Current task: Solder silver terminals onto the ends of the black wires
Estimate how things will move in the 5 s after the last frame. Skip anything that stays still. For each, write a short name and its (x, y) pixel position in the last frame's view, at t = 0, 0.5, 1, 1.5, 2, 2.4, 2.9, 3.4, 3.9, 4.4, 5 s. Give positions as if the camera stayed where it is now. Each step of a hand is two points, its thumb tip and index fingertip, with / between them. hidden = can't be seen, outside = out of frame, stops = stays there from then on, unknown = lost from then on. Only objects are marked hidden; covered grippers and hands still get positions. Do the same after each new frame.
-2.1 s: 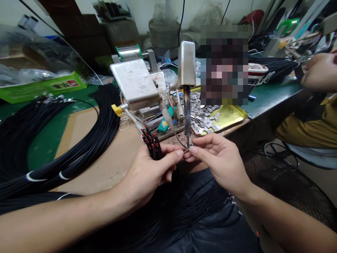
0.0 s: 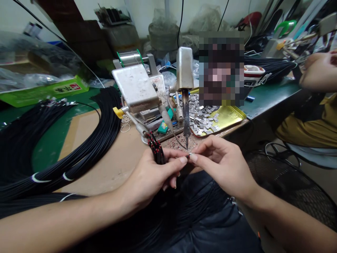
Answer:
bundle of black wires with red tips: (157, 152) (166, 160) (171, 166) (164, 163) (164, 161) (163, 160) (164, 164) (163, 162) (160, 157) (154, 149) (154, 150)
small silver terminal: hidden hidden hidden hidden hidden hidden hidden hidden hidden (206, 129) (190, 148)
left hand: (190, 158)/(189, 160) (196, 163)/(195, 175) (190, 155)/(200, 189) (190, 154)/(197, 178) (198, 167)/(190, 171) (200, 174)/(187, 170) (201, 170)/(193, 174) (201, 175)/(185, 176) (194, 167)/(191, 163) (188, 153)/(184, 152) (185, 153)/(184, 153)
right hand: (189, 159)/(195, 156) (230, 170)/(222, 169) (177, 215)/(181, 197) (192, 174)/(197, 181) (195, 165)/(191, 165) (191, 168)/(197, 169) (194, 167)/(199, 168) (189, 169)/(197, 175) (208, 126)/(209, 127) (209, 130)/(208, 125) (189, 151)/(193, 144)

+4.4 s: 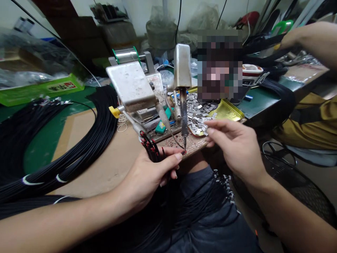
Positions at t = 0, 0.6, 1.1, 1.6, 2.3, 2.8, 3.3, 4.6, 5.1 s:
bundle of black wires with red tips: (152, 150) (151, 150) (151, 149) (150, 149) (151, 151) (151, 151) (150, 151) (162, 163) (166, 167)
small silver terminal: (204, 129) (188, 148) (188, 148) (188, 148) (186, 152) (186, 151) (186, 152) hidden hidden
left hand: (186, 153)/(182, 152) (183, 153)/(182, 153) (183, 153)/(182, 154) (183, 154)/(182, 154) (184, 156)/(183, 154) (185, 156)/(184, 155) (185, 157)/(183, 154) (197, 174)/(188, 178) (200, 186)/(189, 187)
right hand: (207, 130)/(206, 125) (187, 151)/(192, 144) (188, 150)/(190, 145) (188, 151)/(190, 145) (187, 153)/(191, 149) (187, 154)/(191, 148) (187, 154)/(191, 149) (189, 174)/(200, 173) (187, 170)/(201, 177)

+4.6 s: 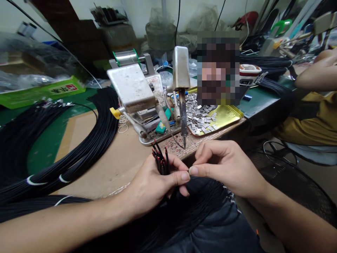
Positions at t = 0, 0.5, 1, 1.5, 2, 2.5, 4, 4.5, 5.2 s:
bundle of black wires with red tips: (162, 162) (166, 167) (160, 159) (153, 153) stops
small silver terminal: hidden hidden hidden (212, 125) (187, 148) (187, 150) stops
left hand: (197, 173)/(187, 177) (199, 184)/(188, 186) (191, 168)/(187, 161) (185, 159)/(183, 153) (185, 153)/(184, 157) (185, 153)/(184, 157) (186, 157)/(183, 157) stops
right hand: (189, 173)/(199, 172) (187, 170)/(200, 176) (214, 127)/(216, 127) (211, 126)/(210, 135) (185, 152)/(191, 145) (186, 153)/(193, 145) (186, 156)/(194, 151) (185, 155)/(193, 150) (185, 158)/(193, 150)

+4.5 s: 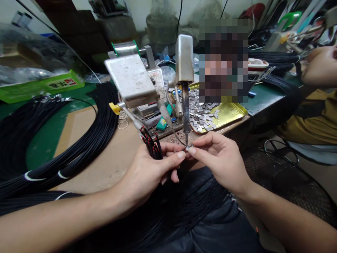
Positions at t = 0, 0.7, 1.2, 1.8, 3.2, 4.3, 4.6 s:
bundle of black wires with red tips: (153, 147) (154, 147) (156, 149) (177, 175) (164, 162) (163, 158) (162, 158)
left hand: (190, 152)/(185, 152) (190, 152)/(186, 153) (193, 157)/(188, 156) (205, 184)/(203, 197) (201, 171)/(194, 176) (196, 166)/(197, 162) (194, 164)/(195, 161)
right hand: (187, 152)/(195, 148) (187, 155)/(196, 147) (189, 155)/(194, 151) (192, 172)/(189, 166) (194, 169)/(205, 172) (203, 132)/(199, 130) (202, 133)/(199, 133)

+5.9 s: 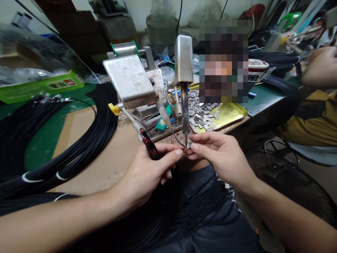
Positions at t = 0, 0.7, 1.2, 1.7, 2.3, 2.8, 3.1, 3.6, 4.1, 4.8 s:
bundle of black wires with red tips: (151, 148) (150, 148) (151, 149) (151, 150) (150, 150) (150, 149) (156, 153) (168, 168) (171, 171) (164, 163)
small silver terminal: (189, 144) (188, 146) (188, 147) (187, 150) (187, 150) (186, 151) (188, 154) hidden hidden hidden
left hand: (187, 150)/(183, 152) (185, 150)/(184, 152) (185, 150)/(182, 152) (187, 154)/(184, 154) (187, 153)/(184, 154) (186, 153)/(183, 154) (192, 159)/(190, 160) (203, 183)/(203, 181) (200, 180)/(203, 187) (199, 173)/(196, 180)
right hand: (190, 146)/(189, 140) (187, 149)/(192, 143) (187, 149)/(192, 143) (187, 153)/(193, 148) (187, 154)/(194, 148) (187, 153)/(193, 148) (188, 156)/(194, 152) (210, 162)/(208, 163) (192, 168)/(192, 176) (193, 150)/(195, 151)

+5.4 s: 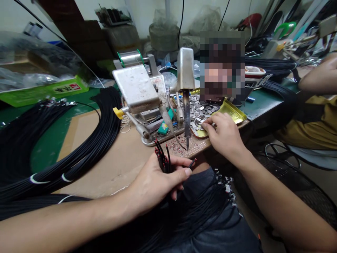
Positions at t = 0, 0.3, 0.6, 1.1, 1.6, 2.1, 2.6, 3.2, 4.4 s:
bundle of black wires with red tips: (164, 160) (155, 150) (154, 149) (154, 148) (154, 149) (154, 150) (154, 150) (154, 150) (175, 174)
small silver terminal: hidden (199, 138) (191, 148) (190, 149) (190, 149) (189, 152) (189, 152) (189, 153) hidden
left hand: (195, 170)/(192, 165) (187, 161)/(185, 154) (189, 155)/(185, 155) (188, 154)/(183, 154) (189, 154)/(184, 155) (189, 157)/(184, 156) (190, 157)/(186, 157) (189, 158)/(185, 157) (202, 184)/(203, 191)
right hand: (207, 124)/(204, 127) (200, 138)/(201, 135) (190, 152)/(192, 144) (189, 151)/(194, 146) (190, 152)/(194, 146) (188, 156)/(194, 150) (189, 156)/(195, 150) (189, 157)/(195, 153) (198, 173)/(196, 182)

